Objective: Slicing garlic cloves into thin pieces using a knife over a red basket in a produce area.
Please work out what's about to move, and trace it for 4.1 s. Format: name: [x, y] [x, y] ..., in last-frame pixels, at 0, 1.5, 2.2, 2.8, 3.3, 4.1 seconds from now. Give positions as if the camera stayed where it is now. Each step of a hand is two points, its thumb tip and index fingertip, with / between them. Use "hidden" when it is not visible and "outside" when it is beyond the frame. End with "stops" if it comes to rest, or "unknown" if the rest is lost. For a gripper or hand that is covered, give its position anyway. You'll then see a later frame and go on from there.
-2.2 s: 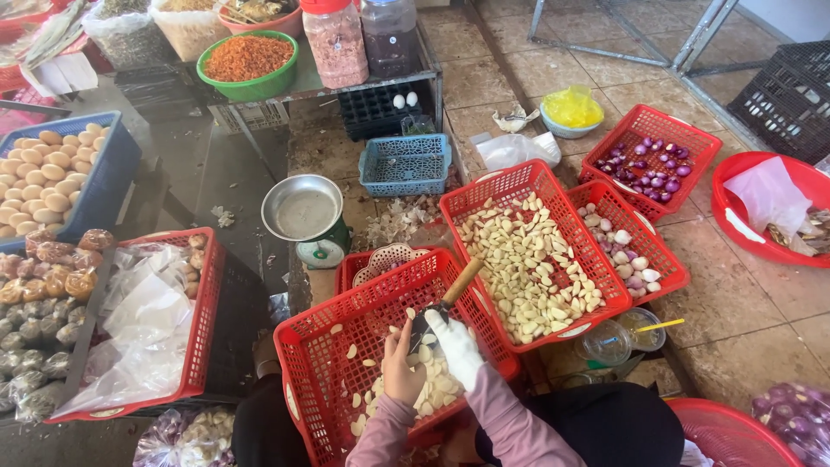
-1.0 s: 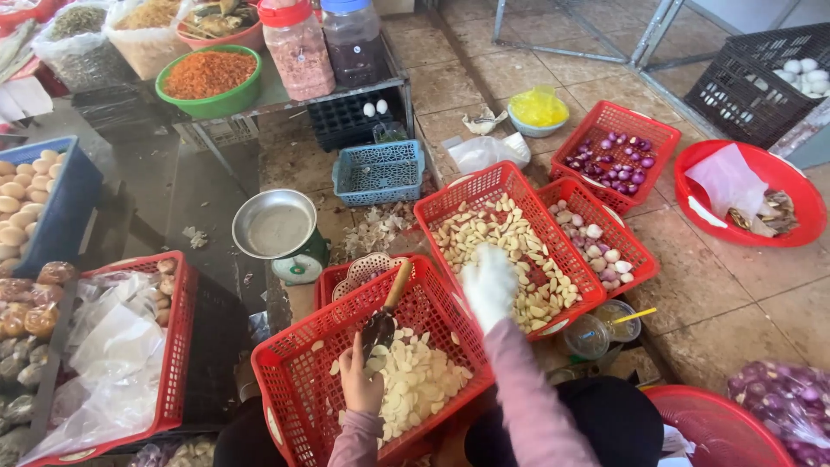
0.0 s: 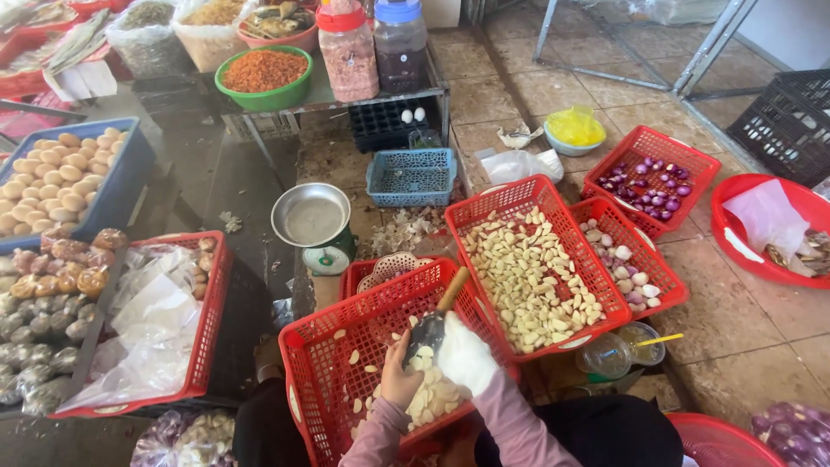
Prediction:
wooden-handled slicer knife: [436, 318] [435, 323] [410, 312] [417, 310] [429, 311] [423, 307]
left hand: [416, 374]/[408, 330] [415, 370]/[407, 331] [393, 367]/[381, 327] [400, 368]/[387, 325] [419, 373]/[402, 325] [418, 371]/[401, 326]
right hand: [441, 324]/[430, 314] [433, 328]/[429, 346] [541, 287]/[544, 283] [499, 312]/[495, 295] [506, 286]/[497, 302] [535, 276]/[542, 257]

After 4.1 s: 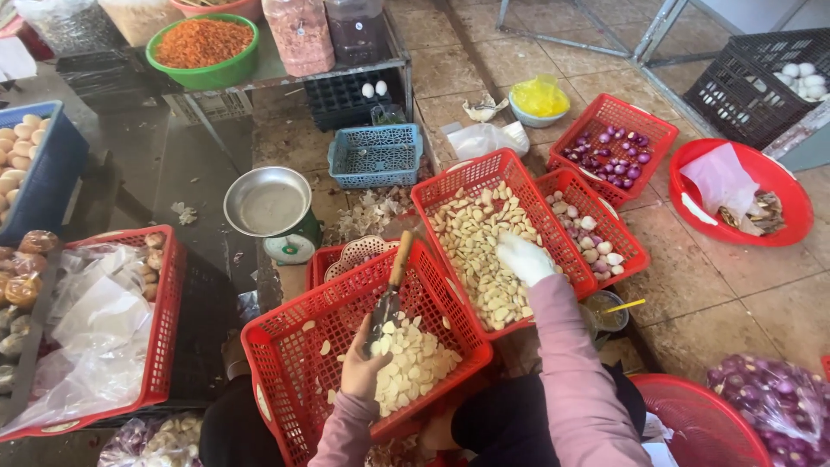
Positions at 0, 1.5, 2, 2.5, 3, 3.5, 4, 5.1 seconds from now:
wooden-handled slicer knife: [390, 293] [382, 292] [396, 299] [406, 306] [407, 310] [406, 309] [377, 305] [408, 309]
left hand: [388, 359]/[369, 314] [383, 356]/[362, 315] [393, 368]/[377, 319] [393, 365]/[379, 322] [386, 368]/[380, 324] [379, 363]/[376, 321] [361, 363]/[349, 322] [387, 366]/[380, 323]
right hand: [502, 256]/[509, 236] [475, 287]/[477, 285] [468, 281]/[464, 274] [418, 311]/[399, 312] [405, 318]/[397, 323] [400, 319]/[400, 341] [494, 279]/[493, 276] [408, 317]/[400, 338]

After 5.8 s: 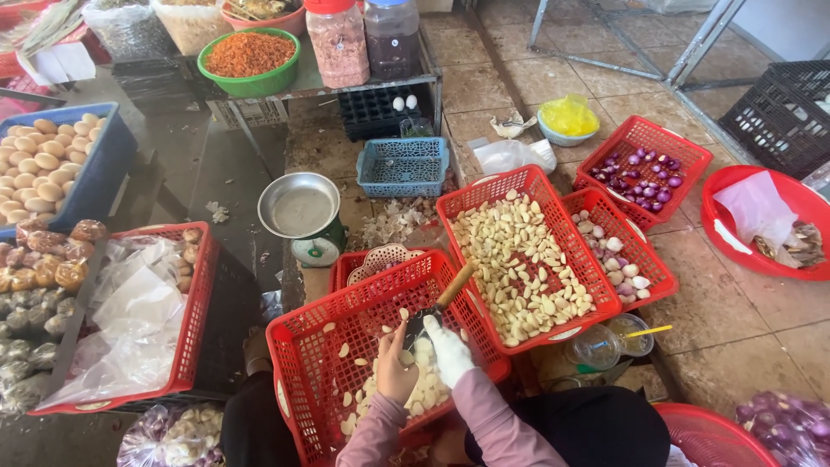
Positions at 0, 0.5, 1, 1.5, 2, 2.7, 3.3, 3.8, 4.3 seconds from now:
wooden-handled slicer knife: [433, 310] [436, 310] [410, 301] [407, 299] [444, 305] [441, 309] [439, 310] [398, 302] [433, 308]
left hand: [406, 363]/[405, 321] [408, 363]/[407, 322] [391, 359]/[382, 316] [392, 358]/[378, 316] [420, 360]/[414, 317] [412, 363]/[411, 320] [406, 358]/[405, 317] [387, 358]/[371, 319] [410, 367]/[400, 318]
right hand: [433, 318]/[423, 335] [435, 318]/[426, 324] [450, 315]/[455, 301] [498, 282]/[499, 277] [446, 311]/[435, 304] [439, 313]/[429, 317] [430, 324]/[427, 336] [554, 292]/[562, 304] [463, 297]/[458, 289]

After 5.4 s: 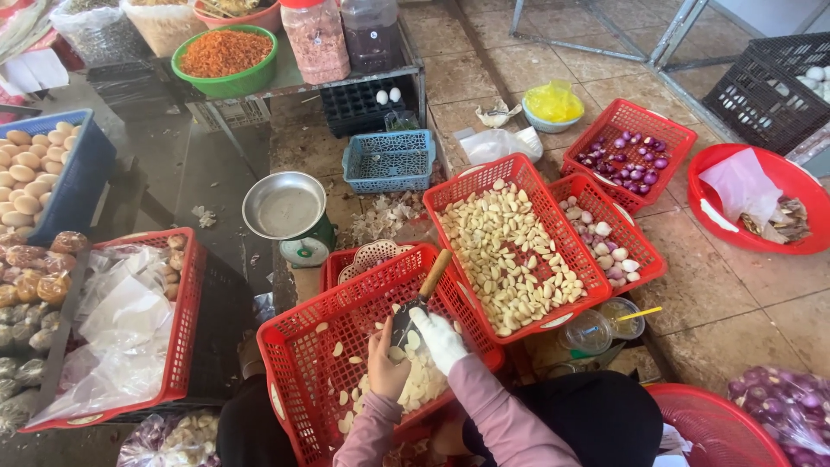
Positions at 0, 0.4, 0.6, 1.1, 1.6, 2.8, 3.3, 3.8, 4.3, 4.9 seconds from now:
wooden-handled slicer knife: [418, 302] [423, 305] [421, 304] [389, 305] [440, 302] [427, 307] [429, 306] [396, 303] [406, 302] [436, 298]
left hand: [400, 360]/[390, 317] [401, 361]/[395, 317] [397, 360]/[390, 316] [379, 359]/[362, 323] [423, 365]/[408, 314] [405, 360]/[399, 316] [404, 362]/[401, 319] [385, 356]/[369, 321] [392, 356]/[376, 318] [419, 359]/[405, 311]
right hand: [419, 310]/[413, 320] [422, 312]/[416, 311] [420, 313]/[416, 328] [544, 291]/[555, 293] [445, 303]/[437, 289] [424, 310]/[421, 325] [427, 314]/[421, 317] [509, 302]/[513, 299] [519, 310]/[524, 307] [449, 302]/[442, 295]

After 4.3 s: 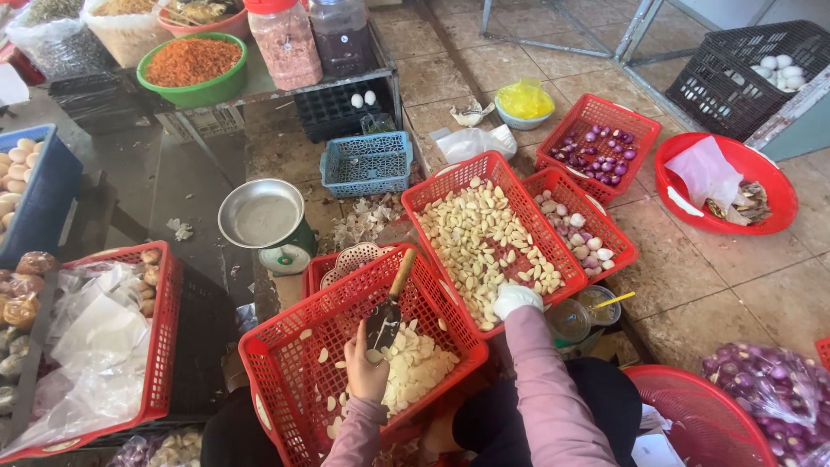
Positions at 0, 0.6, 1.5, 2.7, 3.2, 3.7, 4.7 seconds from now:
wooden-handled slicer knife: [390, 304] [419, 298] [405, 301] [403, 297] [388, 298] [381, 297] [421, 300]
left hand: [379, 358]/[361, 321] [405, 360]/[389, 312] [386, 358]/[376, 316] [384, 358]/[374, 313] [376, 354]/[359, 316] [372, 357]/[353, 319] [401, 356]/[392, 313]
right hand: [503, 305]/[507, 301] [432, 301]/[425, 294] [399, 313]/[395, 319] [399, 312]/[395, 316] [468, 275]/[469, 270] [487, 266]/[489, 256] [416, 306]/[407, 301]

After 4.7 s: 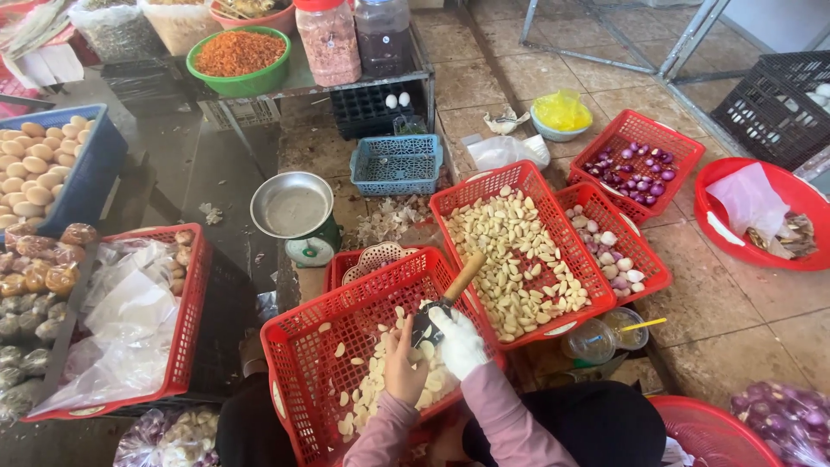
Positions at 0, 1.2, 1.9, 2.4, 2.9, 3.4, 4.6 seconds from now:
wooden-handled slicer knife: [441, 305] [429, 307] [395, 297] [428, 296] [435, 299] [426, 303] [399, 296]
left hand: [417, 360]/[411, 316] [399, 361]/[397, 317] [379, 354]/[368, 315] [416, 349]/[397, 308] [417, 359]/[407, 314] [401, 361]/[396, 316] [382, 355]/[369, 314]
right hand: [437, 311]/[428, 305] [421, 321]/[420, 340] [508, 267]/[512, 260] [490, 267]/[480, 262] [437, 309]/[426, 313] [422, 312]/[414, 317] [508, 258]/[511, 254]

